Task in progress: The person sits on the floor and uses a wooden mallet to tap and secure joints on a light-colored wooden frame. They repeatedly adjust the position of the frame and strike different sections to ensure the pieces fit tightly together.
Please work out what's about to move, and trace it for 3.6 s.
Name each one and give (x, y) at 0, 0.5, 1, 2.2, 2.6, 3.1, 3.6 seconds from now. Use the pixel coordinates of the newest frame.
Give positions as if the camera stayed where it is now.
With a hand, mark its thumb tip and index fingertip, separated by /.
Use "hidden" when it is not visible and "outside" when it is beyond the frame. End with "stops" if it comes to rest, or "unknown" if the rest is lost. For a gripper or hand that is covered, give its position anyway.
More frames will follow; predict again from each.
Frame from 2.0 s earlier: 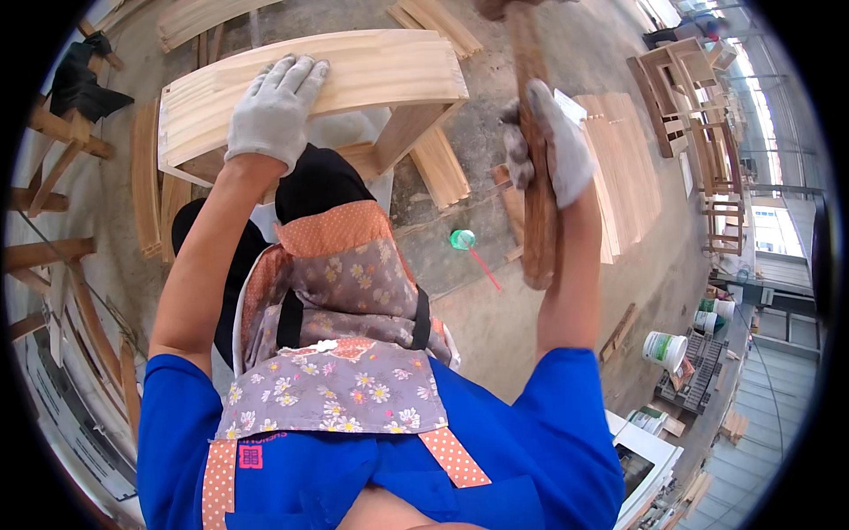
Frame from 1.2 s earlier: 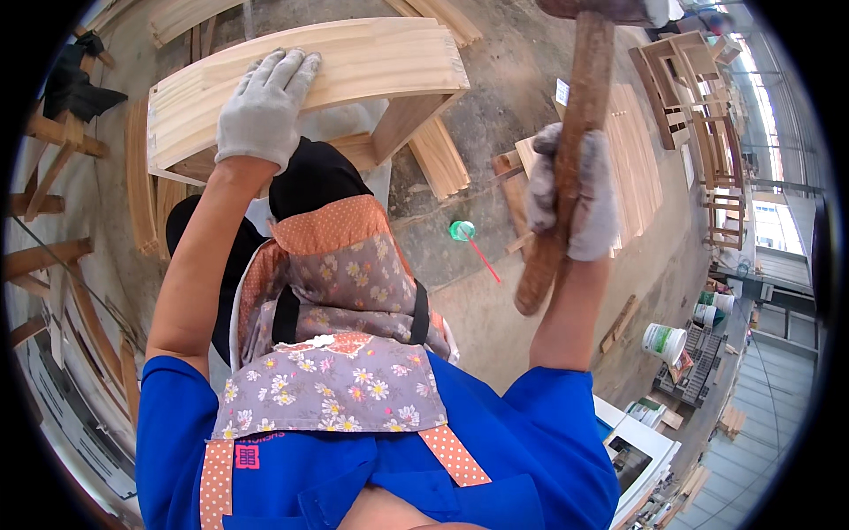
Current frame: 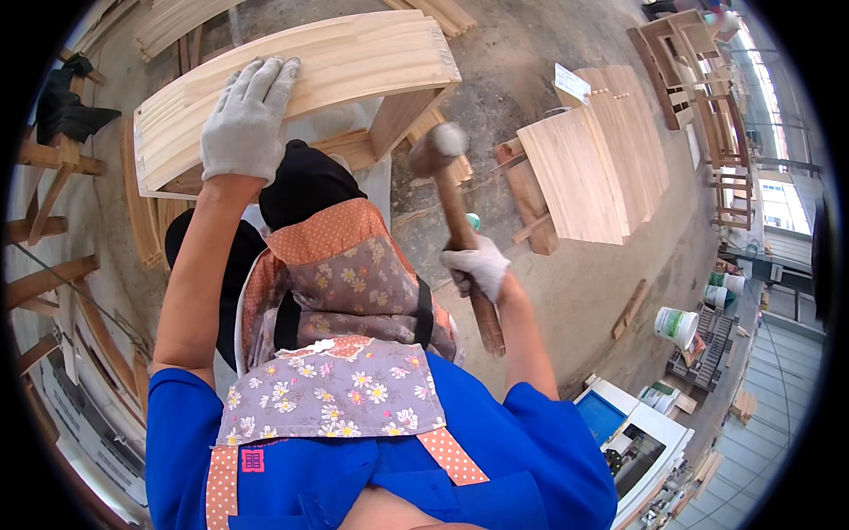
wooden-handled mallet: (454, 209) (439, 198) (501, 187) (540, 93) (499, 96) (528, 52) (496, 82)
left hand: (273, 110)/(293, 62) (274, 111)/(293, 63) (293, 110)/(307, 55) (365, 75)/(377, 38) (369, 78)/(381, 40) (357, 76)/(374, 39) (367, 76)/(383, 40)
right hand: (440, 256)/(449, 255) (423, 235)/(432, 239) (492, 265)/(489, 254) (508, 128)/(509, 147) (493, 112)/(498, 129) (495, 70)/(501, 98) (482, 92)/(498, 106)

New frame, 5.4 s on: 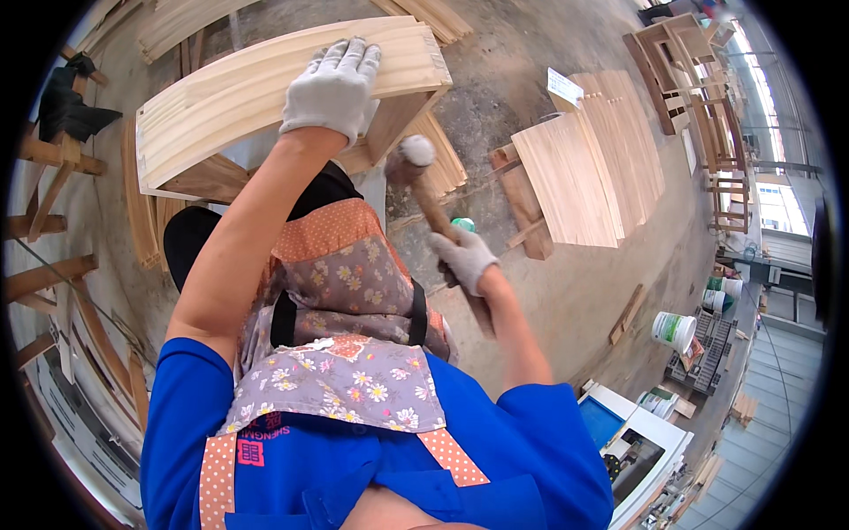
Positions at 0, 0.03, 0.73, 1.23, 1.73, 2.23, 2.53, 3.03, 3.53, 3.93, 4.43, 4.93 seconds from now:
wooden-handled mallet: (434, 212) (425, 214) (406, 184) (401, 144) (413, 206) (522, 88) (507, 87) (517, 105) (499, 117) (509, 157) (429, 211) (428, 218)
right hand: (431, 239)/(436, 247) (424, 237)/(430, 245) (393, 209)/(403, 210) (379, 145)/(385, 144) (411, 242)/(410, 231) (498, 116)/(494, 116) (484, 103)/(486, 111) (494, 129)/(496, 140) (483, 142)/(487, 155) (501, 194)/(490, 188) (425, 237)/(430, 237) (415, 236)/(423, 240)

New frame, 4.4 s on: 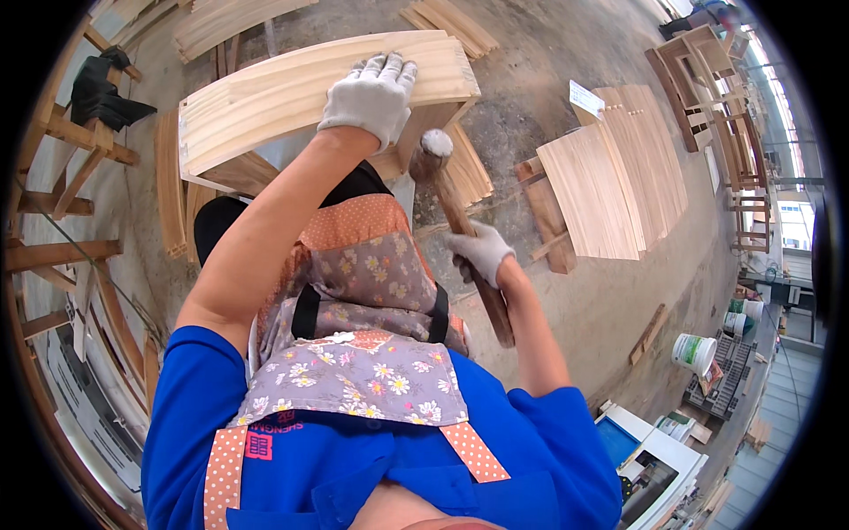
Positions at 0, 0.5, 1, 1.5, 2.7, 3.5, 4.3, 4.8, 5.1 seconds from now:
wooden-handled mallet: (454, 212) (453, 220) (450, 230) (464, 318) (453, 319) (466, 316) (496, 285) (528, 249) (568, 135)
left hand: (396, 98)/(408, 63) (396, 95)/(410, 64) (410, 102)/(417, 66) (446, 92)/(466, 74) (444, 103)/(466, 79) (450, 91)/(461, 59) (213, 83)/(216, 84) (212, 85)/(218, 83) (215, 76)/(221, 75)
right hand: (450, 237)/(454, 238) (439, 236)/(447, 242) (441, 260)/(447, 259) (436, 325)/(442, 334) (411, 325)/(416, 331) (421, 316)/(426, 318) (438, 302)/(444, 300) (511, 302)/(510, 271) (546, 178)/(539, 169)

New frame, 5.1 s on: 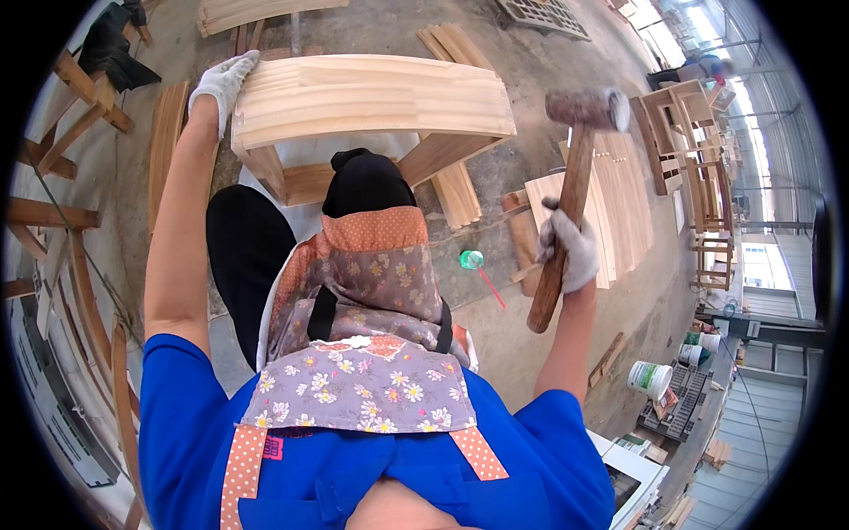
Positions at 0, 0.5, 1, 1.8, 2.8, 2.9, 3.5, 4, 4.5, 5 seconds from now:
wooden-handled mallet: (577, 179) (382, 70) (300, 97) (541, 207) (390, 227) (363, 233) (338, 239) (503, 257) (446, 285) hidden
light wooden box frame: (371, 111) (354, 107) (369, 105) (350, 108) (346, 106) (348, 107) (346, 111) (367, 124) stops
left hand: (254, 56)/(255, 56) (285, 88)/(255, 72) (298, 87)/(270, 69) (258, 146)/(247, 97) (241, 149)/(239, 128) (243, 150)/(238, 127) (233, 149)/(237, 125) (179, 140)/(177, 122) (123, 200)/(128, 191) (171, 143)/(180, 137)
right hand: (557, 213)/(546, 204) (375, 114)/(377, 121) (293, 128)/(313, 134) (523, 262)/(506, 238) (398, 300)/(389, 277) (374, 296)/(371, 278) (350, 287)/(357, 274) (482, 284)/(482, 281) (443, 301)/(443, 296) (523, 175)/(526, 172)

